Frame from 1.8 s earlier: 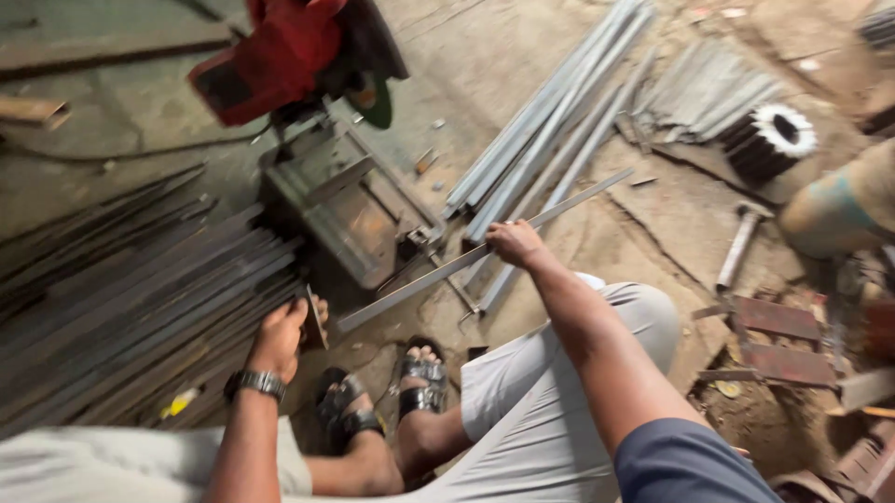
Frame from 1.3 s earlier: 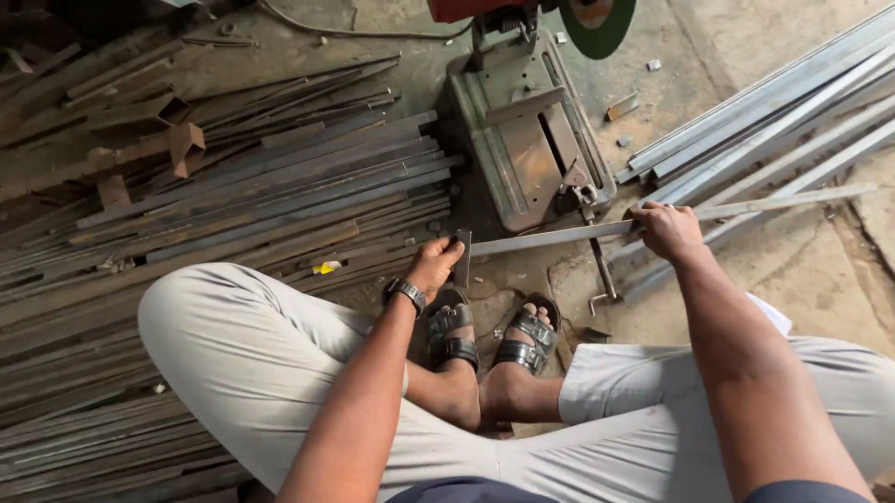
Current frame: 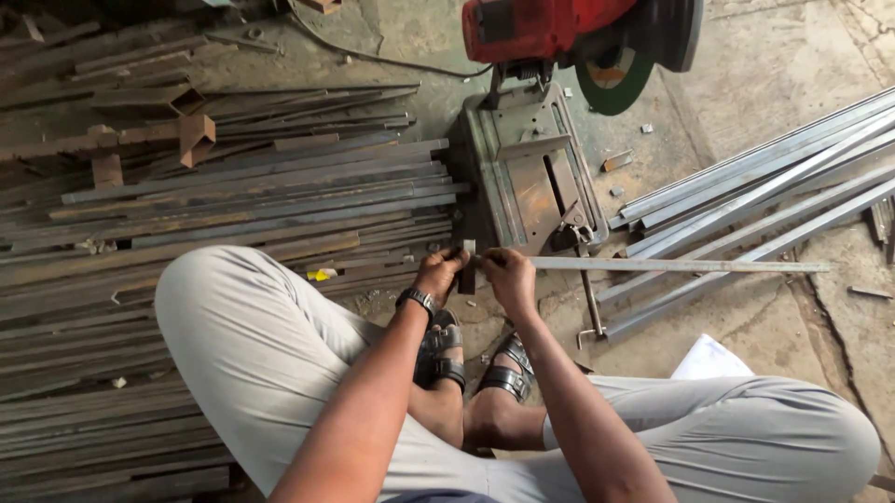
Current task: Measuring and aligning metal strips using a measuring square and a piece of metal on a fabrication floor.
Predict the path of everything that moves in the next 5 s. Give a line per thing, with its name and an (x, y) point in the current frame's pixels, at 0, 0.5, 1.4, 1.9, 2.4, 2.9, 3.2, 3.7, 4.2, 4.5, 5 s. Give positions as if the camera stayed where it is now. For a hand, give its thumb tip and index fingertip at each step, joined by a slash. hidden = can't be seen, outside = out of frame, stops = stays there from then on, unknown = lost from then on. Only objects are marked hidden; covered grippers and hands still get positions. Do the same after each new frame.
small metal try square: (467, 265) (469, 265) (416, 260) (310, 212) (472, 186) (340, 156) (295, 182) (368, 227) (413, 241) (457, 276) (488, 251)
long grey metal strip: (650, 264) (651, 268) (585, 255) (526, 254) (409, 241) hidden hidden hidden hidden hidden hidden
long grey metal strip: (748, 231) (748, 231) (748, 231) (748, 231) (748, 231) (748, 231) (748, 231) (792, 236) (775, 257) (700, 275) (678, 248)
left hand: (467, 252)/(469, 249) (468, 252)/(472, 250) (414, 239)/(412, 249) (310, 216)/(297, 218) (469, 210)/(471, 203) (331, 143)/(350, 133) (272, 151)/(286, 148) (351, 183)/(384, 191) (405, 201)/(427, 210) (458, 250)/(468, 253) (493, 246)/(491, 235)
right hand: (485, 257)/(485, 251) (479, 260)/(482, 256) (696, 265)/(703, 243) (624, 257)/(622, 236) (449, 271)/(458, 258) (376, 271)/(371, 244) (600, 269)/(600, 266) (621, 295)/(647, 307) (645, 300)/(647, 306) (592, 277)/(585, 289) (549, 250)/(544, 252)

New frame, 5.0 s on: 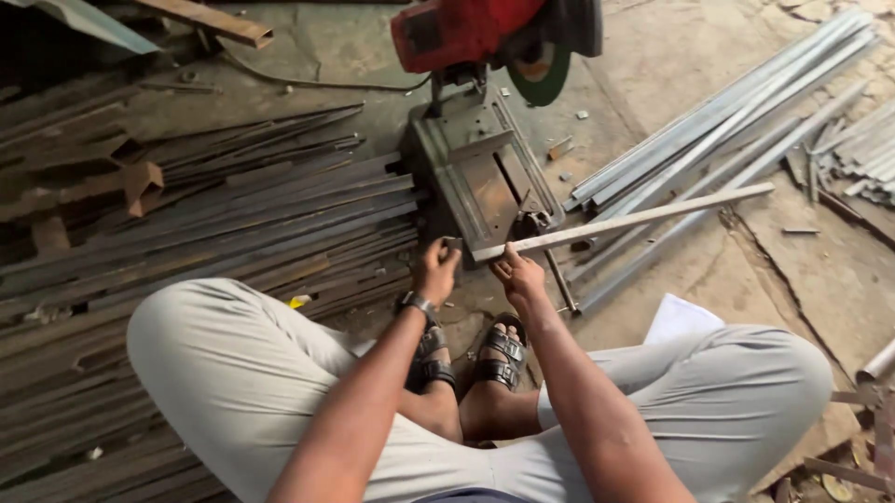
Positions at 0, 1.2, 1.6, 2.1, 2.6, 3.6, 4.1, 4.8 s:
small metal try square: (453, 254) (468, 273) (472, 277) (471, 276) (473, 274) (485, 268) (429, 290) (315, 159)
long grey metal strip: (622, 222) (609, 205) (610, 206) (607, 203) (613, 206) (662, 232) (612, 272) (777, 127)
left hand: (457, 249)/(453, 239) (467, 263)/(468, 260) (469, 268)/(468, 262) (467, 267)/(466, 263) (469, 264)/(467, 262) (488, 258)/(483, 251) (429, 293)/(429, 280) (295, 142)/(317, 141)
right hand: (509, 244)/(505, 247) (495, 269)/(498, 254) (487, 265)/(487, 258) (481, 262)/(482, 254) (484, 282)/(485, 275) (620, 275)/(617, 263) (641, 240)/(632, 245) (718, 165)/(725, 170)

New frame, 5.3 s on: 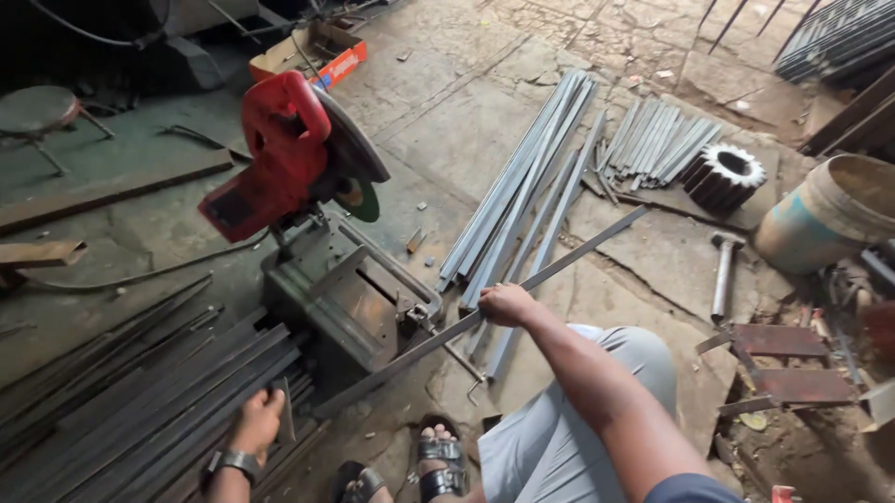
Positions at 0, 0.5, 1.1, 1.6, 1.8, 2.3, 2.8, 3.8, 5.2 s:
small metal try square: (287, 409) (304, 398) (324, 402) (329, 372) (327, 369) (328, 371) (328, 373) (327, 369) (230, 372)
long grey metal strip: (482, 313) (459, 324) (466, 323) (492, 291) (487, 285) (488, 290) (487, 293) (484, 290) (180, 387)
left hand: (278, 389)/(283, 399) (289, 389)/(305, 383) (315, 385)/(320, 382) (324, 365)/(325, 360) (319, 359)/(323, 358) (321, 360)/(325, 355) (320, 363)/(325, 356) (321, 356)/(324, 353) (228, 405)/(219, 357)
right hand: (487, 316)/(486, 311) (484, 318)/(484, 312) (485, 322)/(480, 315) (456, 290)/(449, 286) (402, 316)/(389, 302) (341, 366)/(340, 358) (335, 365)/(337, 357) (464, 315)/(459, 312) (183, 402)/(173, 383)

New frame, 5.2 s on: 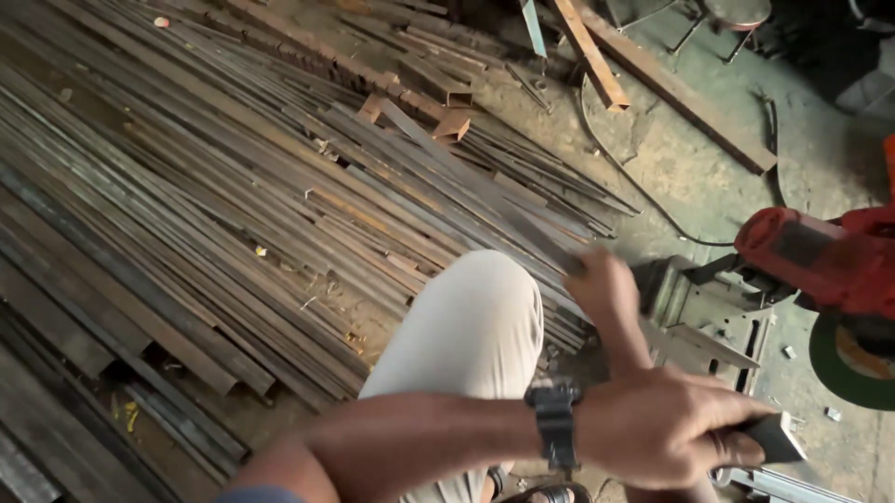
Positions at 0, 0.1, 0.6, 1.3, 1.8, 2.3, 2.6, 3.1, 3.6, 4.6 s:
small metal try square: (773, 439) (784, 432) (644, 262) (597, 346) (640, 418) (613, 378) (618, 396) (619, 395) stops
long grey metal strip: (545, 245) (547, 222) (530, 207) stops
left hand: (738, 451)/(769, 408) (751, 455)/(781, 401) (651, 235)/(662, 237) (607, 326)/(611, 326) (654, 406)/(658, 403) (629, 376)/(620, 368) (628, 390)/(631, 384) (628, 385)/(628, 381) stops
right hand: (568, 279)/(578, 261) (543, 235)/(552, 208) (622, 464)/(625, 464) outside (727, 498)/outside (677, 420)/(648, 419) (672, 415)/(647, 418) (649, 421)/(641, 413) (652, 422)/(658, 417) (628, 434)/(634, 430)

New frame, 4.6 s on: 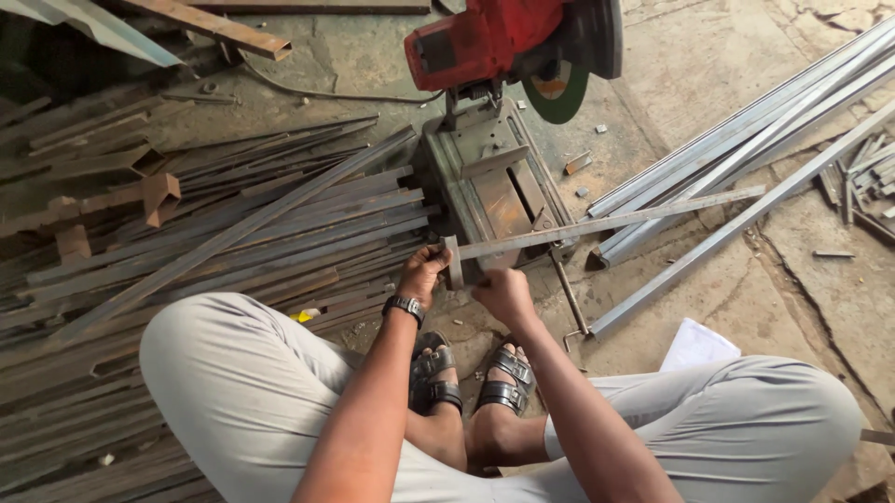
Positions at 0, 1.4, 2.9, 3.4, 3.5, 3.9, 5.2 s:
small metal try square: (452, 263) (376, 248) (454, 275) (456, 274) (455, 274) (453, 274) (423, 257)
long grey metal strip: (610, 222) outside (653, 243) (636, 245) (633, 247) (619, 242) (591, 270)
left hand: (448, 250)/(447, 249) (358, 235)/(374, 233) (456, 262)/(459, 259) (458, 260)/(459, 257) (457, 260)/(458, 256) (455, 261)/(457, 259) (424, 238)/(422, 247)
right hand: (475, 289)/(478, 281) (785, 140)/(775, 155) (603, 264)/(599, 259) (514, 256)/(501, 243) (492, 266)/(483, 247) (469, 268)/(470, 260) (654, 273)/(659, 246)

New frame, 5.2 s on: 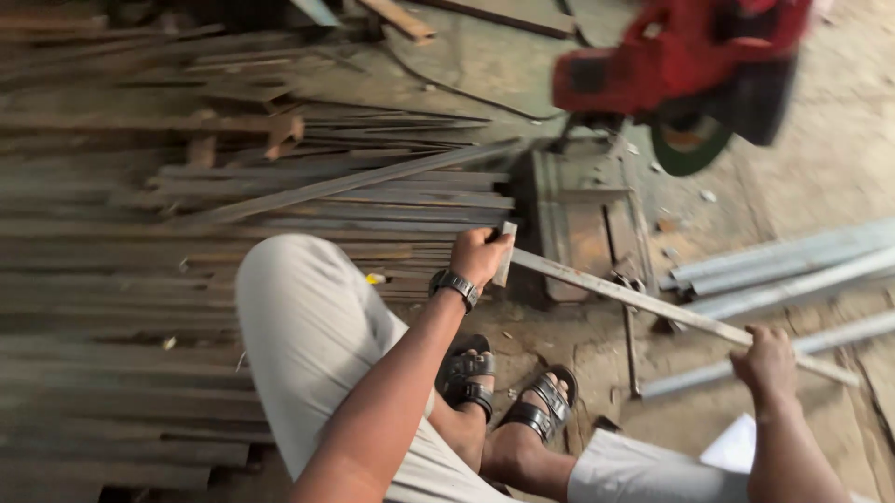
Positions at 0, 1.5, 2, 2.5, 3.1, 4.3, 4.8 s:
small metal try square: (503, 254) hidden hidden (445, 303) (483, 262) (511, 283) (485, 292)
long grey metal strip: (682, 317) (322, 176) (338, 155) hidden hidden hidden hidden
long grey metal strip: (783, 349) (783, 349) (783, 349) (783, 349) (889, 337) (737, 331) (747, 320)
right hand: (724, 353)/(739, 327) (427, 174)/(436, 140) (451, 168)/(471, 150) (645, 322)/(648, 312) (657, 384)/(674, 401) (568, 311)/(560, 315) (556, 297)/(546, 301)

